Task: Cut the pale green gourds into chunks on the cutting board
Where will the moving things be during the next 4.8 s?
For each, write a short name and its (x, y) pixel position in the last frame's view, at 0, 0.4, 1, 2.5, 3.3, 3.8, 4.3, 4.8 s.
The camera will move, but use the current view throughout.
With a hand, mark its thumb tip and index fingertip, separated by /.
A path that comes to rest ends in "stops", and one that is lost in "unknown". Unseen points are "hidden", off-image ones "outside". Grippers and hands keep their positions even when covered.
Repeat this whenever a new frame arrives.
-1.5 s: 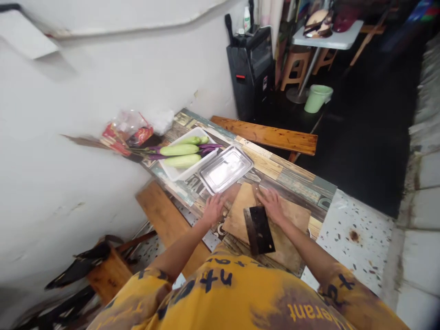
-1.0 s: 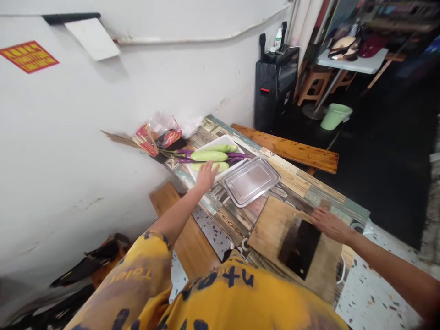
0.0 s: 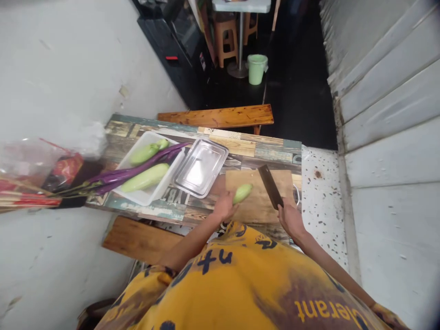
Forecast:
cleaver: (272, 189) (275, 200) (267, 201) (274, 204) (280, 206) (304, 221) (327, 223) (338, 223)
pale green gourd: (241, 194) (247, 198) (247, 197) (248, 200) (242, 188) (237, 186) stops
small gourd end piece: hidden hidden hidden hidden (263, 187) (264, 188) (293, 189) hidden
left hand: (236, 204)/(234, 187) (244, 208)/(239, 192) (244, 208)/(240, 192) (244, 210)/(243, 195) (245, 197)/(235, 184) (262, 192)/(267, 189) (299, 197)/(296, 196) (312, 187)/(310, 186)
right hand: (279, 206)/(278, 201) (282, 215)/(281, 214) (277, 216)/(276, 213) (283, 221)/(283, 221) (292, 220)/(287, 215) (312, 237)/(306, 227) (329, 237)/(322, 229) (340, 239)/(333, 230)

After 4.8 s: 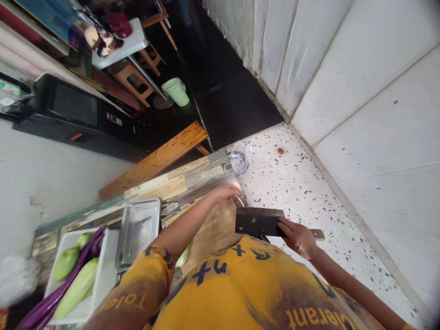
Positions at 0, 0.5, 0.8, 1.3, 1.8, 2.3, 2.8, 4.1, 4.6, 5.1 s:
cleaver: (266, 223) (267, 229) (256, 218) (217, 212) (197, 224) (197, 227) (197, 227) (200, 227) (195, 226) (227, 202)
pale green gourd: (182, 258) (182, 258) (172, 238) (180, 244) (169, 246) (175, 247) (179, 245) (188, 240) (189, 239) (202, 235)
left hand: (241, 193)/(239, 192) (218, 169)/(212, 162) (192, 234)/(176, 224) (195, 228)/(203, 222) (195, 233)/(177, 228) (195, 231)/(178, 227) (197, 230)/(180, 226) (199, 231)/(181, 227) (195, 232)/(179, 223) (194, 234)/(199, 222)
right hand: (282, 232)/(276, 225) (284, 241)/(277, 233) (272, 232)/(268, 226) (229, 225)/(231, 225) (211, 231)/(216, 230) (210, 234)/(215, 232) (209, 234)/(214, 232) (210, 235)/(214, 232) (208, 233)/(213, 233) (232, 212)/(235, 216)

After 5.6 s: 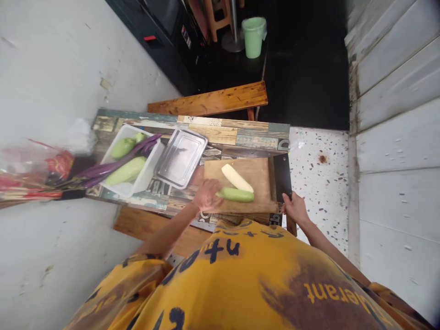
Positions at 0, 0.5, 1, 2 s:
cleaver: (283, 182) (279, 183) (274, 184) (266, 181)
pale green gourd: (236, 194) (239, 196) (239, 196) (243, 183)
pale green gourd half: (237, 178) (240, 183) (223, 162) (219, 164)
left hand: (222, 197)/(225, 185) (230, 181)/(237, 176) (211, 169)/(217, 162) (244, 189)/(243, 177)
right hand: (283, 194)/(285, 198) (281, 196)/(283, 201) (277, 196)/(278, 200) (276, 196)/(276, 198)

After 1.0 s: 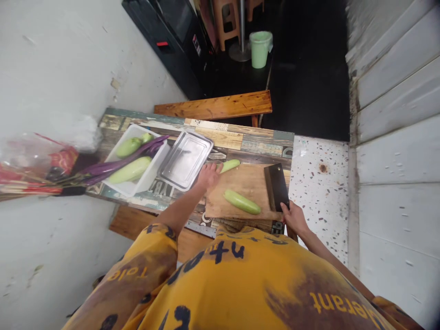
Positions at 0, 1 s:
pale green gourd: (242, 202) (247, 188)
left hand: (215, 173)/(221, 166) (248, 194)/(247, 182)

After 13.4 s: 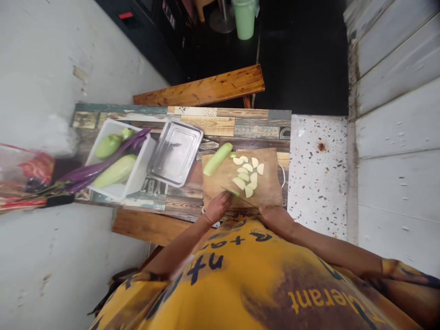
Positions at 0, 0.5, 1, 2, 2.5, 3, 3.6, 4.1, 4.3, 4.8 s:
cleaver: (242, 197) (243, 195) (240, 198) (242, 193) hidden hidden (239, 197) (242, 189) (243, 186) (267, 192)
left hand: (229, 203)/(236, 196) (228, 203)/(234, 197) (227, 203)/(233, 198) (226, 201)/(231, 196) (226, 198)/(232, 195) (226, 199)/(232, 194) (226, 199)/(230, 196) (226, 199)/(231, 196) (227, 199)/(228, 193) (229, 195)/(224, 178)
right hand: (263, 208)/(252, 196) (261, 211)/(259, 206) (259, 213)/(257, 212) (257, 207)/(259, 205) unknown

